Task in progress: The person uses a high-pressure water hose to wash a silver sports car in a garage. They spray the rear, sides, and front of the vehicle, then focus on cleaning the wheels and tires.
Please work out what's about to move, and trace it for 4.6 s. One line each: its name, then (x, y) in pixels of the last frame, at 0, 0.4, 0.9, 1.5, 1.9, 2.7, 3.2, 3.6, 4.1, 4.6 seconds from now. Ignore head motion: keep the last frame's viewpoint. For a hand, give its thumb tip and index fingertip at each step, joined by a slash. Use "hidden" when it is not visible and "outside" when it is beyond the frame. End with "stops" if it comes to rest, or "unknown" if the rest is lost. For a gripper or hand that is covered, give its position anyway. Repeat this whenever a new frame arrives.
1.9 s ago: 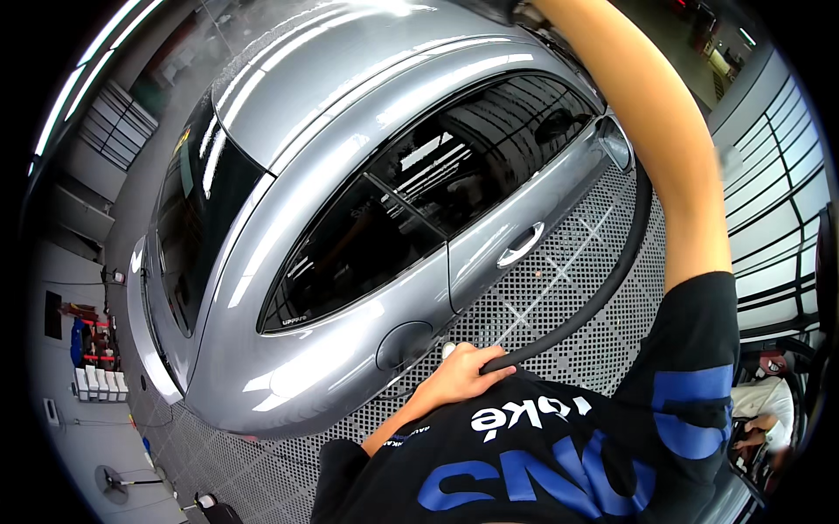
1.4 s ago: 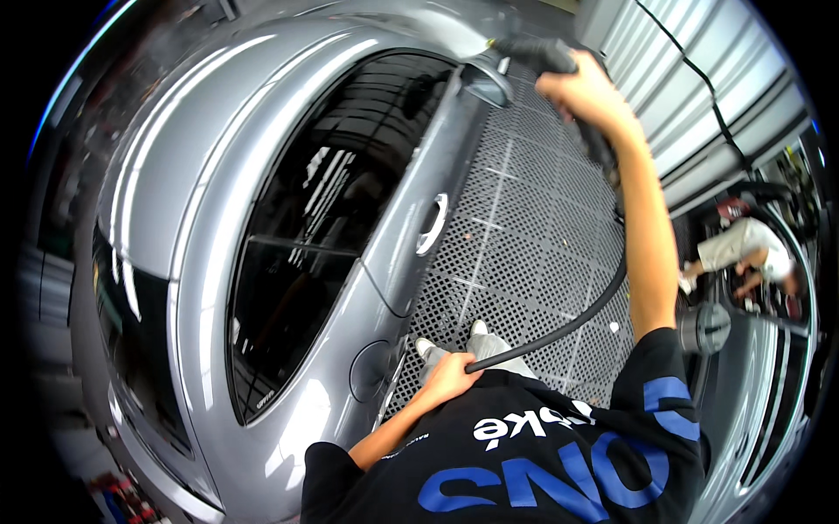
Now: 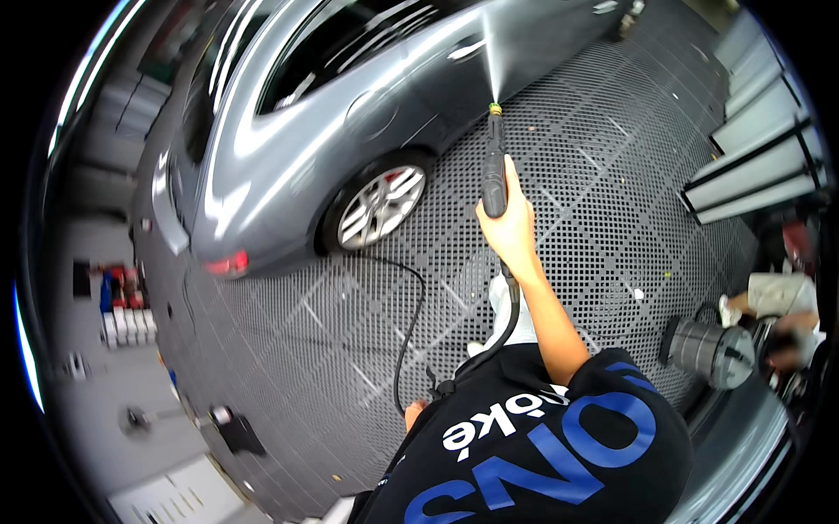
black pressure washer spray gun: (494, 170) (406, 332) (490, 294) (666, 190) (784, 226) (615, 211) (703, 220) (670, 272) (556, 231) (284, 239)
black high-pressure hose: (414, 321) (353, 407) (387, 357) (481, 324) (470, 290) (532, 424) (581, 405) (546, 369) (485, 340) (383, 386)
left hand: (429, 404)/(425, 405) (463, 451)/(462, 446) (471, 387)/(478, 373) (539, 350)/(546, 351) (524, 329)/(529, 322) (459, 447)/(453, 446) (520, 430)/(516, 428) (495, 382)/(495, 377) (445, 380)/(441, 380) (350, 403)/(350, 404)
right hand: (479, 211)/(502, 161) (426, 352)/(403, 318) (502, 322)/(495, 274) (658, 223)/(668, 175) (776, 262)/(778, 243) (617, 234)/(612, 221) (705, 249)/(702, 199) (690, 316)/(679, 263) (579, 271)/(553, 212) (299, 258)/(289, 231)

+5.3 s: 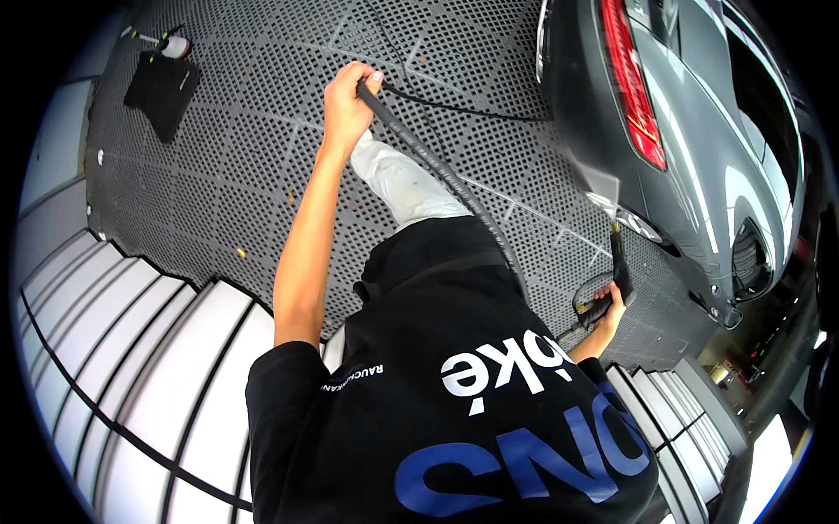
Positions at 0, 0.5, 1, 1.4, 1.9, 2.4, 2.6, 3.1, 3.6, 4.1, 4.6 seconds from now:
black pressure washer spray gun: (620, 271) (582, 26) (339, 13) outside hidden hidden hidden hidden hidden outside (490, 238)
black high-pressure hose: (446, 177) (298, 47) outside hidden hidden hidden hidden (180, 1) (228, 12) (268, 56) (329, 148)
left hand: (381, 76)/(372, 81) outside/(265, 2) unknown
right hand: (610, 281)/(609, 286) (564, 35)/(589, 28) (335, 12)/(330, 17) outside unknown

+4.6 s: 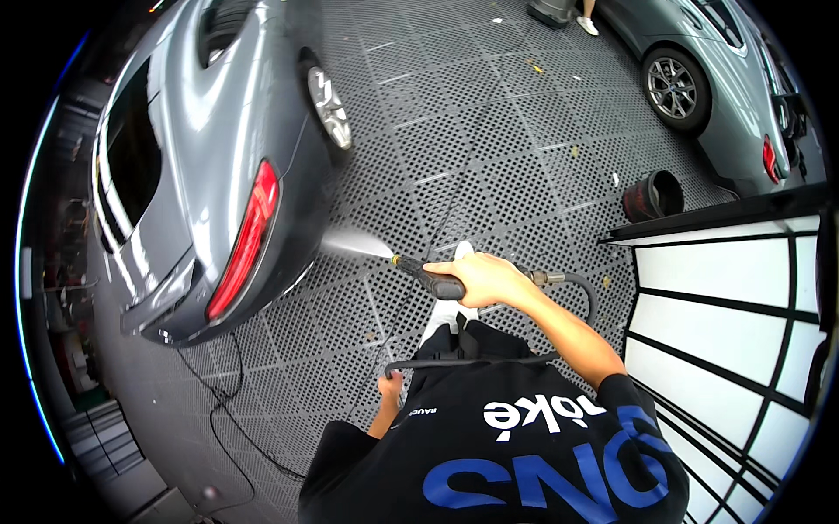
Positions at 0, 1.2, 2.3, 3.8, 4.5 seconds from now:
black pressure washer spray gun: (435, 279) outside outside outside outside
black high-pressure hose: (472, 363) (507, 104) (508, 33) outside outside
left hand: (395, 369)/(392, 380) (451, 135)/(451, 141) (524, 34)/(524, 37) outside outside
right hand: (467, 296)/(432, 269) outside outside outside outside

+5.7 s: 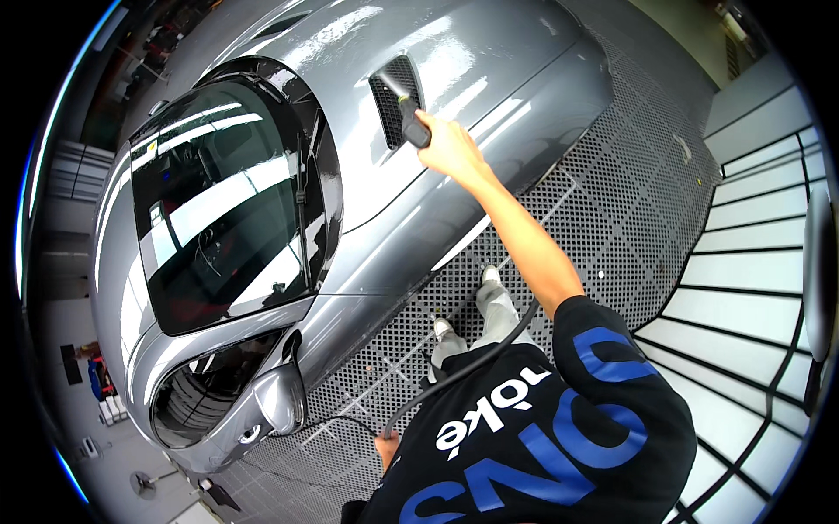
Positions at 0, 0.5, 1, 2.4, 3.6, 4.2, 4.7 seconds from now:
black pressure washer spray gun: (413, 123) (460, 89) (452, 145) (648, 262) (612, 134) (630, 157) (621, 150)
black high-pressure hose: (472, 367) (456, 383) (482, 335) (533, 330) (529, 234) (531, 249) (532, 245)
left hand: (393, 430)/(392, 434) (425, 431)/(419, 432) (400, 354)/(396, 350) (373, 113)/(377, 104) (369, 127)/(373, 109) (368, 124)/(374, 104) (367, 117)/(375, 105)
right hand: (432, 147)/(421, 113) (475, 113)/(462, 80) (476, 163)/(453, 131) (651, 263)/(648, 266) (605, 144)/(602, 143) (626, 171)/(623, 171) (618, 165)/(615, 165)

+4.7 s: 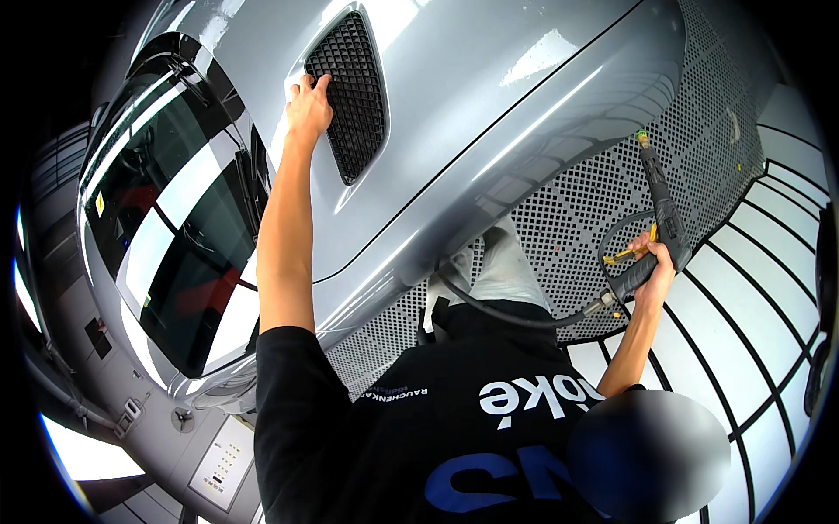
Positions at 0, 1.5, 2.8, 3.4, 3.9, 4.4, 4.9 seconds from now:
black pressure washer spray gun: (665, 223) (660, 235) (641, 229) (528, 341) (333, 484) (207, 411) (126, 263)
black high-pressure hose: (511, 318) (511, 314) (499, 335) (521, 298) (489, 307) (507, 307) (449, 289)
left hand: (319, 101)/(328, 79) (311, 84)/(315, 79) (342, 320)/(345, 322) (473, 358)/(465, 353) (458, 327)/(457, 317) (481, 360)/(474, 354) (441, 368)/(441, 379)
right hand: (651, 241)/(647, 239) (645, 248)/(644, 238) (618, 248)/(622, 235) (524, 358)/(525, 330) (366, 481)/(313, 481) (245, 412)/(182, 397) (152, 264)/(129, 244)

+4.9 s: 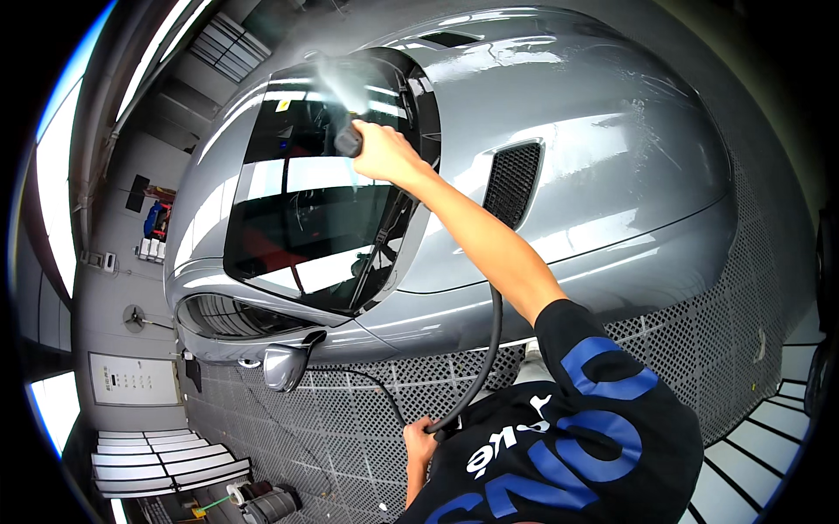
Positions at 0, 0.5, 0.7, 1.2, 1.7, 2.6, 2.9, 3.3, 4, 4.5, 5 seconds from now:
black pressure washer spray gun: (349, 139) (378, 115) (330, 120) (201, 180) (376, 87) (601, 282) (643, 388) (595, 463) (646, 474) (699, 315) (718, 310)
black high-pressure hose: (488, 360) (476, 335) (469, 327) (434, 318) (481, 314) (510, 410) (508, 447) (505, 463) (516, 451) (529, 419) (527, 433)
left hand: (440, 420)/(431, 431) (427, 392)/(419, 403) (420, 377)/(415, 389) (396, 363)/(392, 380) (426, 371)/(420, 381) (458, 408)/(453, 406) (461, 434)/(455, 429) (471, 445)/(473, 437) (464, 453)/(456, 446) (476, 432)/(468, 426) (443, 465)/(437, 460)
right hand: (366, 157)/(358, 135) (383, 129)/(382, 107) (340, 138)/(334, 121) (222, 184)/(219, 174) (384, 103)/(391, 88) (602, 317)/(620, 267) (623, 416)/(658, 380) (584, 487)/(615, 452) (635, 494)/(663, 459) (687, 351)/(712, 298) (708, 333)/(725, 288)

